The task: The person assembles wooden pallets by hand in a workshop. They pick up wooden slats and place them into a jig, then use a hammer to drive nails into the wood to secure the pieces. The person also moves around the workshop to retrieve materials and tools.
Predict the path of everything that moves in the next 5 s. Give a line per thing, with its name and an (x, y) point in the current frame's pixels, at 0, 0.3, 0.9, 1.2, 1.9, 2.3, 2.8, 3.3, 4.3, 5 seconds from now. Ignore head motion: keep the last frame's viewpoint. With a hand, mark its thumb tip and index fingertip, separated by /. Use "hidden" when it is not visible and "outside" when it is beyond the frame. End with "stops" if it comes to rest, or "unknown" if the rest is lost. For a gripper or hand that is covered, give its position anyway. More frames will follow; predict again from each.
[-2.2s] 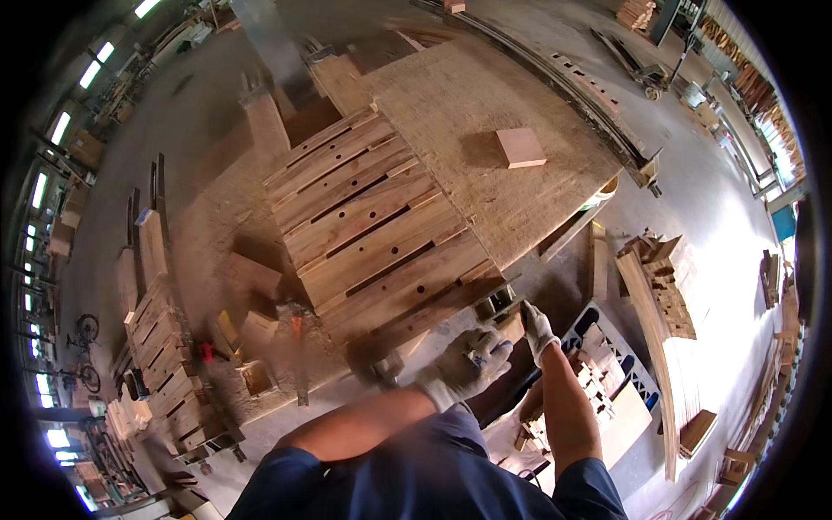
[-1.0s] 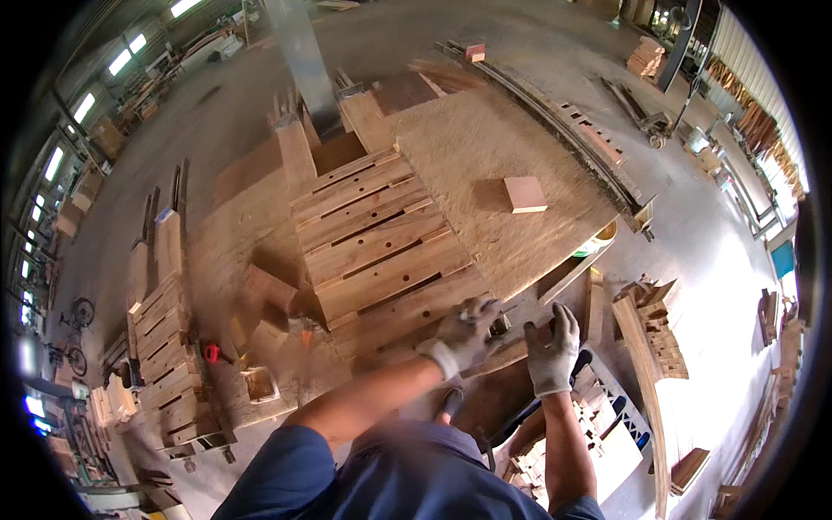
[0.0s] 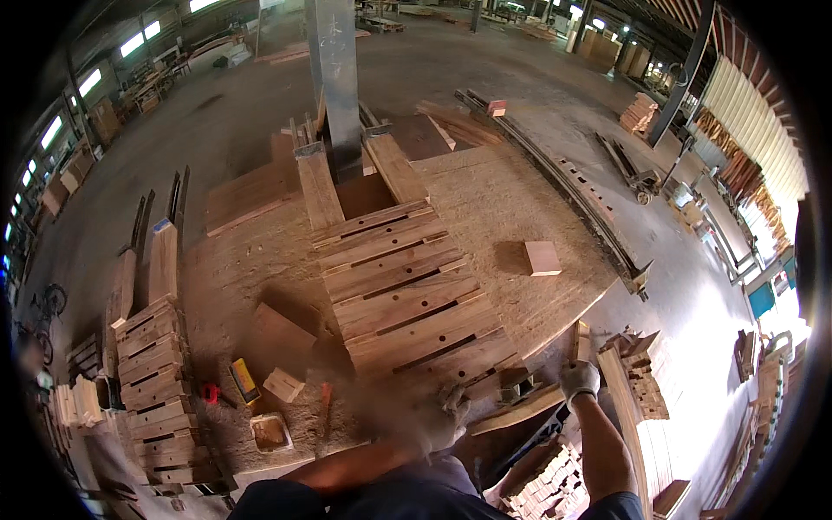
wooden clamp-tightening handle: (517, 413) (521, 415) (512, 420) (514, 421) (509, 426) (509, 428) (502, 443) (511, 417) (509, 424) (513, 452)
left hand: (461, 425)/(463, 400) (465, 427)/(466, 405) (461, 440)/(466, 409) (453, 439)/(455, 414) (462, 433)/(460, 410) (461, 432)/(456, 407) (456, 439)/(453, 409) (501, 450)/(487, 421) (487, 449)/(480, 427) (493, 479)/(487, 454)
right hand: (565, 362)/(571, 370) (567, 362)/(570, 370) (554, 367)/(554, 376) (554, 366)/(555, 370) (551, 366)/(550, 375) (550, 368)/(549, 377) (538, 375)/(534, 383) (542, 366)/(542, 373) (534, 377)/(528, 380) (539, 416)/(535, 420)

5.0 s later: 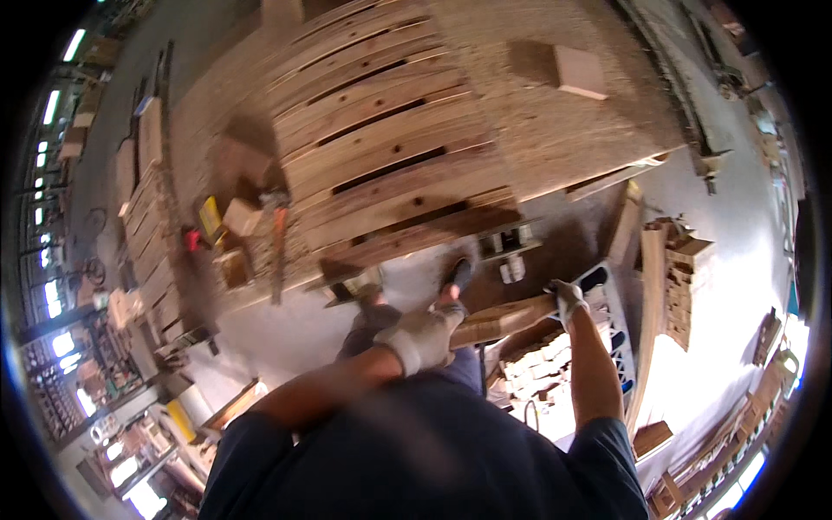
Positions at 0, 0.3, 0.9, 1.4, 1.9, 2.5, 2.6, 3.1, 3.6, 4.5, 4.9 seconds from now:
wooden clamp-tightening handle: (501, 320) (436, 335) (400, 322) (401, 314) (393, 309) (388, 305) (385, 304) (389, 305) (396, 310) (390, 313) (402, 303)
left hand: (452, 355)/(457, 317) (368, 358)/(380, 325) (360, 322)/(367, 309) (357, 318)/(363, 305) (356, 316)/(363, 302) (348, 321)/(351, 304) (346, 323)/(347, 305) (339, 324)/(338, 312) (340, 326)/(339, 313) (335, 330)/(329, 319) (335, 324)/(337, 312)
right hand: (550, 279)/(545, 284) (506, 301)/(502, 305) (439, 324)/(459, 307) (442, 312)/(462, 298) (438, 294)/(445, 290) (437, 270)/(449, 278) (439, 265)/(452, 273) (444, 265)/(457, 269) (453, 265)/(463, 270) (449, 260)/(457, 268) (472, 253)/(483, 261)

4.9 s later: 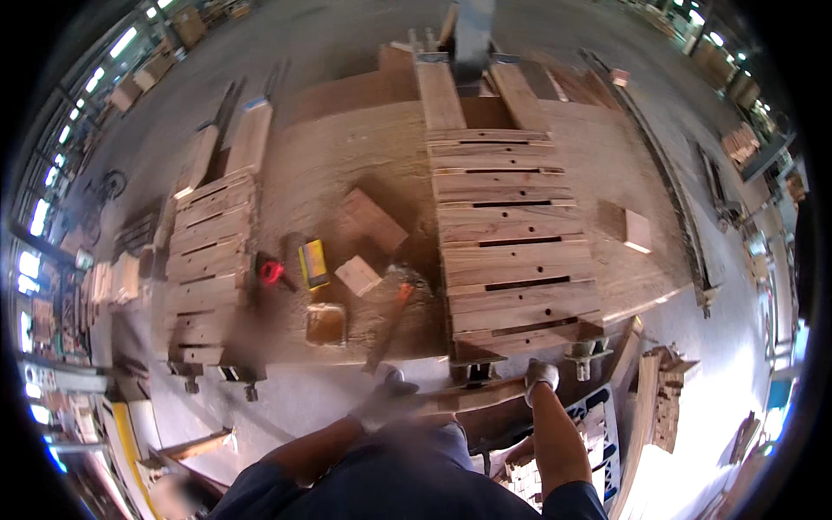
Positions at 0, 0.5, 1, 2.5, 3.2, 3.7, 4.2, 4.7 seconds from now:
wooden clamp-tightening handle: (471, 396) (470, 401) (470, 405) (461, 404) (459, 408) (465, 405) (458, 409) (454, 409)
left hand: (420, 405)/(415, 394) (419, 411)/(419, 399) (413, 412)/(412, 401) (425, 413)/(432, 398) (426, 417)/(429, 400) (439, 415)/(435, 398) (438, 417)/(434, 402) (440, 419)/(442, 403)
right hand: (529, 363)/(533, 371) (529, 361)/(527, 373) (523, 365)/(522, 377) (506, 367)/(507, 375) (497, 378)/(495, 383) (500, 373)/(496, 378) (493, 375)/(490, 381) (487, 370)/(480, 376)

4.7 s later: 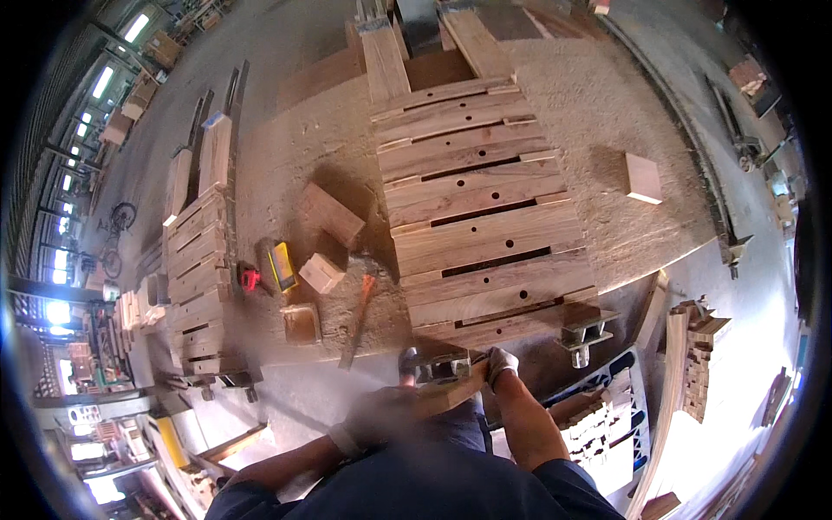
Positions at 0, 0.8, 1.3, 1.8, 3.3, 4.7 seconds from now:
wooden clamp-tightening handle: (446, 394) (424, 402) (435, 400) (499, 434) (597, 361) (577, 357)
left hand: (412, 414)/(416, 396) (387, 365)/(381, 337) (389, 367)/(387, 339) (389, 366)/(388, 338) (541, 421)/(559, 388) (544, 384)/(534, 369)
right hand: (491, 344)/(484, 350) (497, 377)/(463, 365) (503, 369)/(472, 356) (560, 417)/(541, 395) (599, 345)/(578, 334) (587, 315)/(584, 321)

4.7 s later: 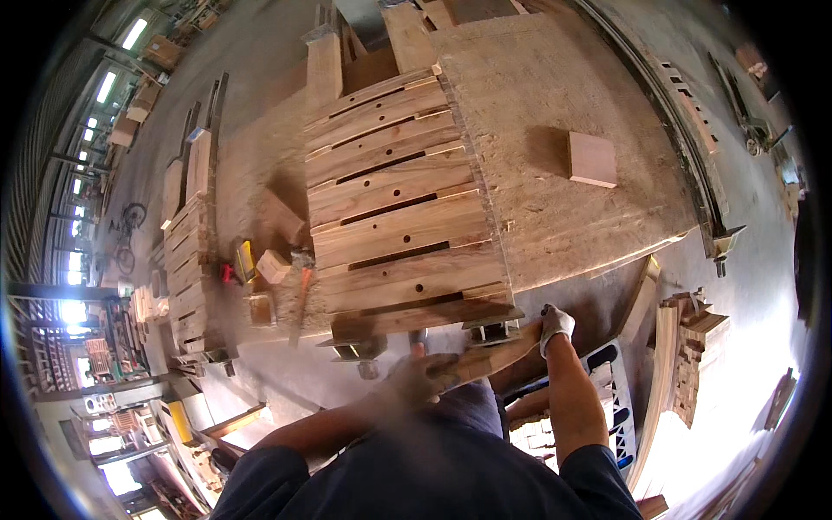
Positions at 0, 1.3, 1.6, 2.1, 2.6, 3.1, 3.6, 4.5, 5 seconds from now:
wooden clamp-tightening handle: (491, 357) (472, 369) stops
left hand: (453, 380)/(450, 364) (402, 363)/(403, 334) (389, 354)/(393, 330) (390, 338)/(391, 321) (388, 340)/(384, 317) (339, 342)/(340, 324) (337, 347)/(337, 338) (337, 345)/(343, 332) (328, 325)/(341, 304)
right hand: (546, 310)/(544, 315) (525, 389)/(516, 395) (472, 426)/(471, 428) (475, 413)/(470, 415) (462, 444)/(458, 445) (427, 395)/(436, 394) (383, 354)/(391, 347) (427, 349)/(452, 322) (423, 350)/(454, 324)

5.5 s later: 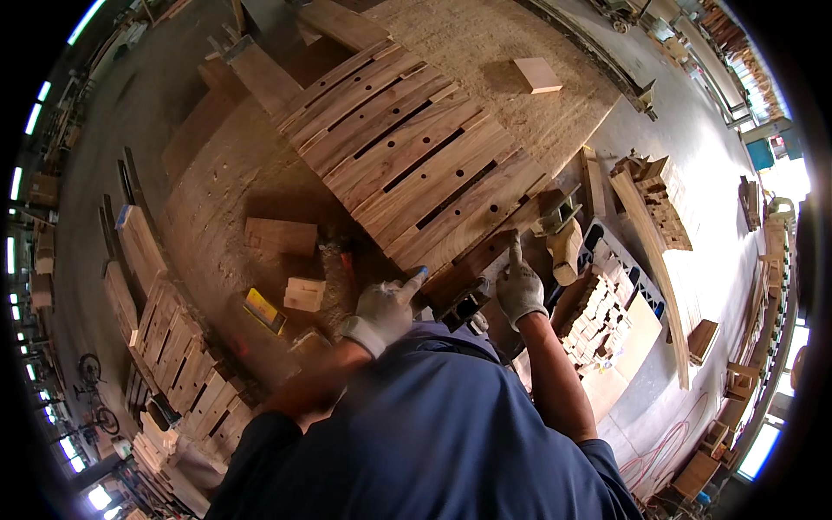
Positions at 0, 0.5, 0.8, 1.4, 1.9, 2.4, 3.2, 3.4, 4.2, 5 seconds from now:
left hand: (406, 301)/(423, 274) (410, 298)/(426, 274) (411, 298)/(427, 274) (408, 299)/(422, 275) (410, 299)/(424, 274) (409, 298)/(424, 273) (389, 269)/(393, 234) (386, 269)/(392, 237) (389, 269)/(395, 238) (383, 254)/(389, 227)

